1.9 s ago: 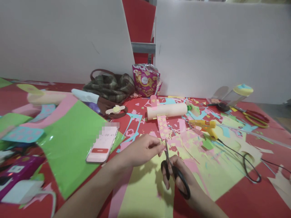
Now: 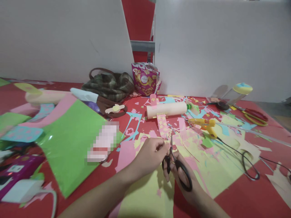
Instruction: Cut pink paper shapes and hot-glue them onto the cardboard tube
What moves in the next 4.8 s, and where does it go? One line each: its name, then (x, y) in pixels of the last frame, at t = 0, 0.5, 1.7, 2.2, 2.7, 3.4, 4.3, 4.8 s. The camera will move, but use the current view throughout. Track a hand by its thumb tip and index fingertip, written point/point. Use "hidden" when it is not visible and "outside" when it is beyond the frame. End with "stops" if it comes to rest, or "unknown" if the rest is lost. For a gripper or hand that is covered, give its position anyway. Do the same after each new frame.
black-handled scissors: (172, 158) (173, 158) (173, 160) (177, 155) (183, 153) (183, 152) (169, 162) (170, 162)
small pink paper piece: (170, 144) (171, 144) (171, 145) (174, 148) (172, 161) (172, 160) (164, 140) (165, 141)
left hand: (170, 144)/(163, 156) (171, 143)/(168, 159) (171, 146)/(165, 160) (172, 148)/(167, 161) (171, 164)/(162, 169) (170, 154)/(166, 162) (163, 141)/(158, 149) (163, 142)/(159, 151)
right hand: (178, 168)/(172, 168) (177, 167)/(173, 168) (175, 167)/(172, 167) (177, 161)/(179, 160) (172, 162)/(179, 154) (173, 159)/(181, 154) (177, 180)/(170, 167) (180, 182)/(170, 167)

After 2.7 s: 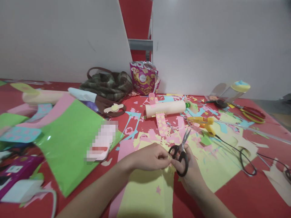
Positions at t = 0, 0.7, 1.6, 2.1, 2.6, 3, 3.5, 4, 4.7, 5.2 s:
black-handled scissors: (181, 151) (182, 150) (168, 160) stops
small pink paper piece: (171, 159) (171, 157) (163, 139) (163, 139) stops
left hand: (169, 162)/(160, 166) (169, 152)/(165, 160) (161, 139)/(157, 148) (162, 140)/(157, 149) (162, 140)/(157, 149) (163, 140)/(156, 149) (162, 140)/(158, 148) (160, 141)/(158, 149) stops
right hand: (170, 159)/(177, 152) (172, 157)/(179, 152) (175, 177)/(169, 164) (178, 178)/(169, 165) (177, 178)/(167, 165) (176, 174)/(169, 165) (174, 172)/(170, 167) (173, 173)/(170, 168) (174, 172)/(169, 166) (174, 169)/(169, 165)

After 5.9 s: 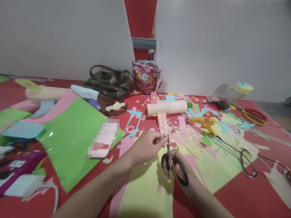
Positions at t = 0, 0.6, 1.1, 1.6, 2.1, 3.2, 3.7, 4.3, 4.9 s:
black-handled scissors: (171, 157) (172, 156) (172, 155) (173, 155) (174, 155) (180, 151) (180, 152) (182, 150) (179, 151)
small pink paper piece: (166, 139) (168, 139) (169, 139) (170, 140) (171, 141) (170, 159) (170, 160) (170, 155) (167, 146)
left hand: (166, 140)/(162, 150) (167, 140)/(161, 149) (167, 141)/(165, 149) (169, 142)/(165, 151) (172, 142)/(169, 153) (169, 157)/(165, 166) (166, 159)/(163, 168) (169, 149)/(164, 157) (166, 144)/(160, 152)
right hand: (177, 166)/(172, 165) (177, 163)/(172, 164) (175, 162)/(172, 161) (175, 162)/(173, 161) (176, 162)/(173, 161) (173, 159)/(181, 155) (170, 159)/(180, 153) (172, 155)/(181, 152) (171, 161)/(180, 154)

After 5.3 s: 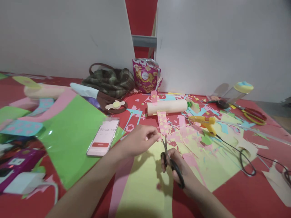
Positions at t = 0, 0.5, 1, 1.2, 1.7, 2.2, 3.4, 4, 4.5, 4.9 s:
small pink paper piece: (161, 137) (162, 140) (163, 139) (163, 139) (162, 140) (160, 141) (158, 142) (157, 142) (158, 142) (160, 142)
left hand: (160, 135)/(156, 143) (161, 141)/(156, 150) (162, 141)/(157, 150) (162, 141)/(157, 150) (161, 141)/(156, 150) (159, 142)/(155, 150) (157, 143)/(154, 150) (156, 144)/(153, 151) (157, 143)/(155, 150) (158, 143)/(156, 150)
right hand: (176, 175)/(170, 163) (176, 175)/(169, 165) (177, 174)/(169, 164) (177, 174)/(169, 164) (175, 173)/(169, 165) (173, 174)/(169, 168) (171, 172)/(167, 167) (169, 173)/(167, 166) (171, 170)/(168, 167) (172, 170)/(169, 166)

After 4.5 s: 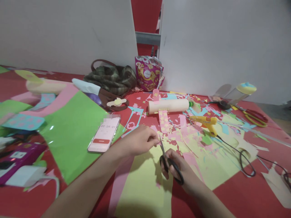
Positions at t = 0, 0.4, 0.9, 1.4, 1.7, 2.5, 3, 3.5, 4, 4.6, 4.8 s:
black-handled scissors: (166, 158) (167, 158) (169, 157) (170, 157) (171, 156) (173, 154) (174, 154) (173, 153) (185, 146) (181, 149) (181, 149)
small pink paper piece: (160, 140) (161, 140) (162, 140) (164, 140) (166, 140) (170, 139) (171, 139) (171, 139) (173, 155) stops
left hand: (159, 141)/(156, 148) (160, 141)/(157, 148) (162, 142)/(156, 150) (164, 141)/(157, 150) (167, 141)/(160, 149) (169, 140)/(167, 149) (170, 140)/(167, 149) (170, 140)/(167, 148) (171, 154)/(165, 163) (168, 157)/(164, 166) (168, 155)/(165, 164)
right hand: (172, 168)/(169, 165) (173, 168)/(169, 164) (174, 167)/(171, 164) (178, 168)/(171, 165) (178, 166)/(171, 163) (179, 164)/(172, 162) (179, 164)/(173, 161) (175, 162)/(174, 159) (174, 155)/(181, 149) (171, 157)/(179, 151) (170, 156)/(178, 151)

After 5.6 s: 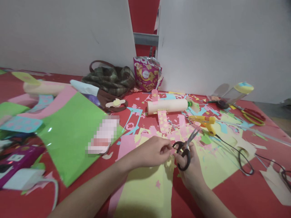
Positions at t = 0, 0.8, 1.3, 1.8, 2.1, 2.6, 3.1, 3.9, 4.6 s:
black-handled scissors: (186, 147) (174, 151) (170, 154) stops
small pink paper piece: (174, 152) (167, 135) stops
left hand: (170, 152)/(172, 156) (166, 136)/(163, 144) stops
right hand: (174, 152)/(182, 148) (172, 158)/(174, 153) (175, 165)/(170, 159) (174, 162)/(169, 158) (174, 161)/(170, 158) (175, 162)/(170, 159) stops

